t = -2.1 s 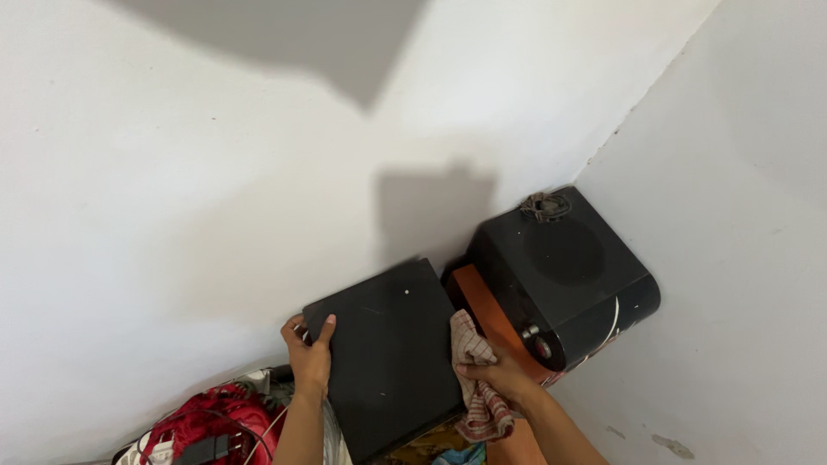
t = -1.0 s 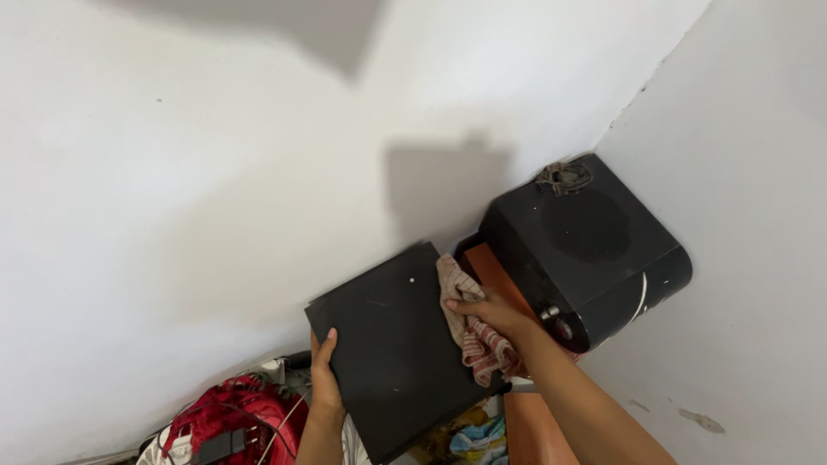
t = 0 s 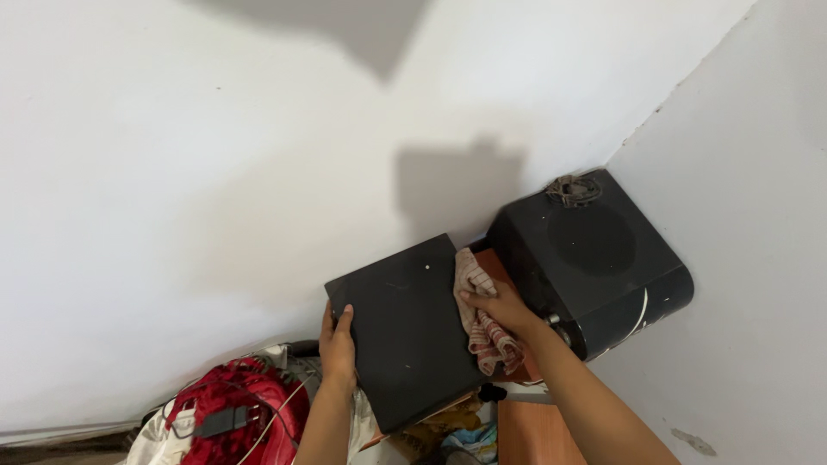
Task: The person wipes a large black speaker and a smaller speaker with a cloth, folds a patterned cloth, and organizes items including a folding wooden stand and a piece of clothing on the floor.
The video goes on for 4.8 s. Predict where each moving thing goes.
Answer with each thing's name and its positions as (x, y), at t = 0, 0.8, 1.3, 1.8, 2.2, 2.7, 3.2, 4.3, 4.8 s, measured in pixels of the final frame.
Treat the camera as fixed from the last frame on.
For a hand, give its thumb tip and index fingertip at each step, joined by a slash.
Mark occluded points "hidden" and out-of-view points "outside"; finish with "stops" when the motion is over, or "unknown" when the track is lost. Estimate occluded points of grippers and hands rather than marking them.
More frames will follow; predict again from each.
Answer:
red and white checked rag: (485, 316) (358, 318) (382, 346) (408, 290) (490, 271) (478, 282) (492, 323) (548, 374) (486, 455)
left hand: (348, 307)/(335, 299) (310, 329)/(323, 319) (341, 306)/(336, 302) (415, 321)/(384, 306) (463, 325)/(438, 300) (465, 326)/(454, 295) (468, 323)/(452, 300) (513, 421)/(525, 388) outside
right hand: (463, 294)/(470, 283) (373, 326)/(361, 293) (390, 361)/(373, 341) (412, 322)/(396, 290) (492, 288)/(486, 265) (491, 313)/(475, 286) (502, 367)/(486, 339) (552, 409)/(554, 378) outside/(502, 448)

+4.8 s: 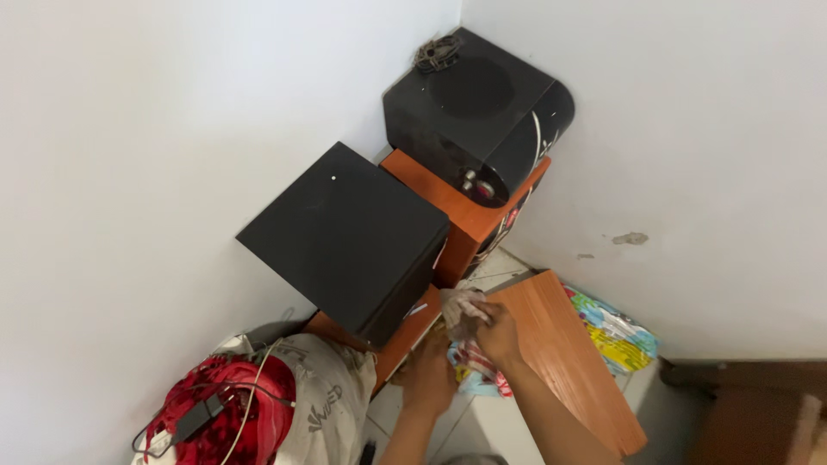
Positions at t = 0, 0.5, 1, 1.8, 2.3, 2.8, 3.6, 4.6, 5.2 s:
red and white checked rag: (464, 316) (450, 315) (431, 303) (422, 316) (411, 320) (405, 328) (409, 330) (418, 315) (395, 343)
thin white stick: (417, 309) (417, 309) (417, 309) hidden hidden hidden (387, 340) (401, 353) (379, 352)
left hand: (447, 373)/(443, 340) (441, 353)/(436, 337) (417, 350)/(406, 328) (380, 378)/(375, 362) (383, 357)/(367, 355) (394, 361)/(379, 359) (394, 359)/(387, 362) (391, 388)/(391, 384) (381, 390)/(379, 386)
right hand: (480, 317)/(475, 303) (464, 312)/(459, 298) (425, 315)/(422, 306) (431, 318)/(423, 309) (417, 330)/(409, 321) (411, 338)/(403, 330) (420, 338)/(409, 330) (424, 325)/(416, 314) (404, 353)/(392, 343)

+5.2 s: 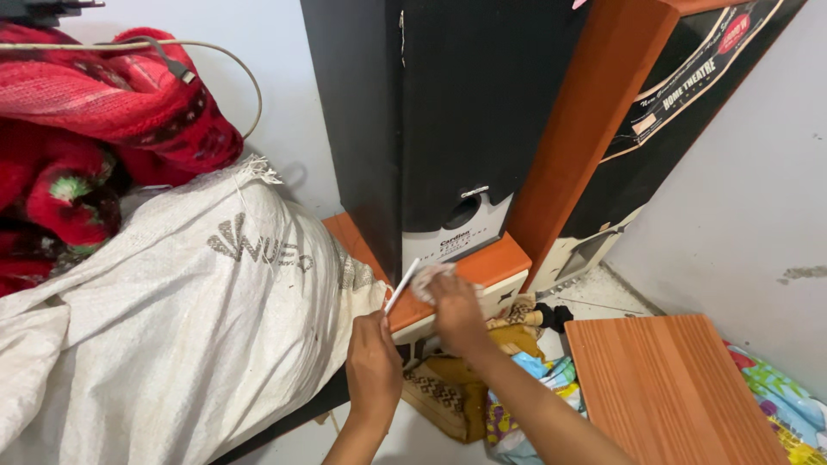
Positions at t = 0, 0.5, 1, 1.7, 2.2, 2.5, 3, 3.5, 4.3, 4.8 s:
red and white checked rag: (434, 283) (477, 261) (392, 319) (406, 317) (524, 241) (461, 267) (451, 269) (428, 358) (411, 366) (399, 347)
thin white stick: (402, 285) (390, 329) hidden hidden hidden hidden hidden (382, 318) (328, 413) hidden
left hand: (385, 322)/(384, 314) (369, 339)/(370, 329) (373, 356)/(372, 350) (379, 335)/(382, 333) (409, 315)/(410, 314) (411, 313)/(413, 311) (393, 315)/(395, 302) (382, 323)/(380, 309) (337, 437)/(340, 426) (365, 346)/(372, 346)
right hand: (443, 307)/(429, 281) (478, 284)/(464, 265) (377, 365)/(359, 346) (409, 352)/(381, 334) (529, 258)/(526, 239) (469, 284)/(452, 275) (462, 287)/(450, 269) (426, 338)/(425, 320) (400, 337)/(395, 323) (388, 306)/(400, 302)

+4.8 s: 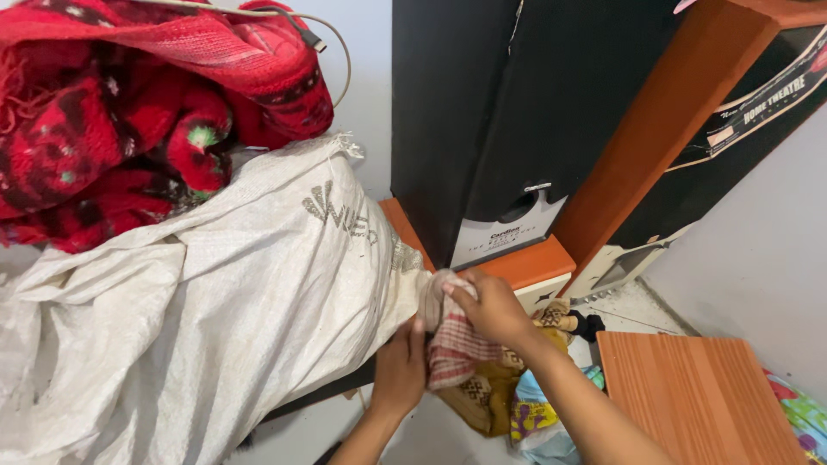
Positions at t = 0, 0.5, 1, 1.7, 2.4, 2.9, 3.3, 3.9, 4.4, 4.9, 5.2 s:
red and white checked rag: (452, 329) (419, 250) (438, 278) stops
mustard yellow patterned cloth: (488, 387) (488, 387) (488, 387) (511, 362) (624, 301) (765, 327) outside outside outside outside outside
left hand: (418, 325)/(422, 326) (429, 300)/(418, 256) (520, 302)/(523, 287) (510, 352)/(511, 336) (602, 277)/(599, 276) (603, 296)/(602, 284) (682, 198)/(670, 196) (686, 302)/(673, 292) outside (733, 294)/(699, 268) (707, 214)/(730, 186)
right hand: (447, 288)/(456, 287) (417, 279)/(412, 265) (527, 290)/(528, 287) (569, 333)/(567, 322) (755, 253)/(746, 244) outside outside outside outside outside outside

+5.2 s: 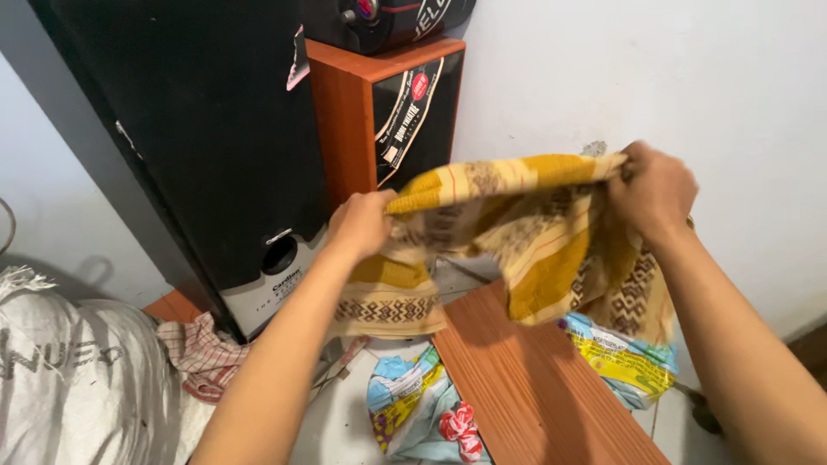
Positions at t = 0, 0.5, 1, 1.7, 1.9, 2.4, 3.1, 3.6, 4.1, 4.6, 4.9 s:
mustard yellow patterned cloth: (517, 239) (483, 247) (467, 309) (468, 303) (458, 340) (472, 300) (487, 285) (463, 285) (489, 259) (493, 264) (500, 283)
left hand: (388, 220)/(395, 195) (392, 203)/(383, 197) (465, 246)/(448, 239) (364, 250)/(371, 235) (407, 240)/(417, 219) (457, 219)/(455, 152) (403, 245)/(393, 228) (364, 198)/(370, 204) (333, 229)/(330, 223) (330, 225)/(326, 222) (329, 216)/(344, 210)
right hand: (592, 190)/(600, 172) (561, 220)/(586, 189) (490, 234)/(483, 217) (514, 266)/(506, 245) (516, 290)/(494, 265) (504, 222)/(496, 216) (553, 181)/(546, 168) (575, 232)/(569, 227) (619, 177)/(612, 168) (645, 183)/(646, 178) (629, 215)/(644, 209)

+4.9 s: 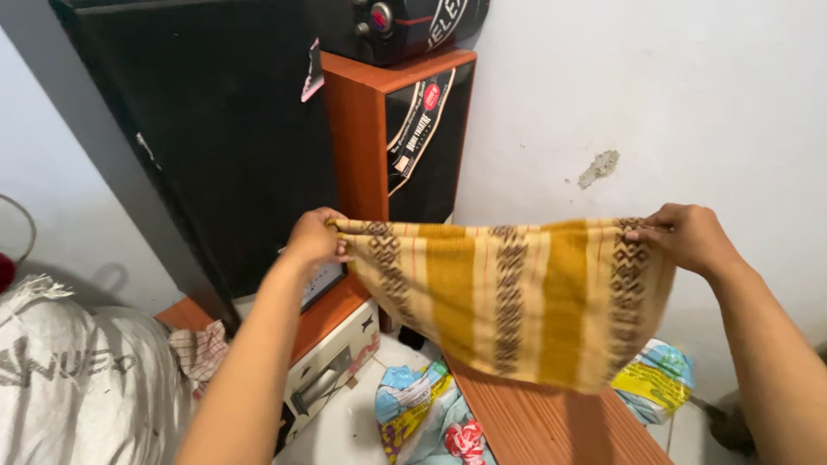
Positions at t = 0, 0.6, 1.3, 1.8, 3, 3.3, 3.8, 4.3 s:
mustard yellow patterned cloth: (507, 297) (524, 287) (503, 292) (502, 291) (496, 331) (467, 306) (493, 303) (655, 312)
left hand: (334, 230)/(348, 224) (354, 212)/(366, 219) (364, 226)/(373, 227) (339, 232)/(350, 240) (409, 296)/(398, 296) (436, 278)/(441, 272) (434, 229)/(444, 234) (567, 223)/(575, 213)
right hand: (637, 228)/(652, 221) (692, 225)/(693, 216) (642, 252)/(642, 248) (656, 261)/(650, 255) (551, 268)/(539, 257) (561, 269)/(556, 259) (560, 273)/(559, 244) (775, 312)/(783, 305)

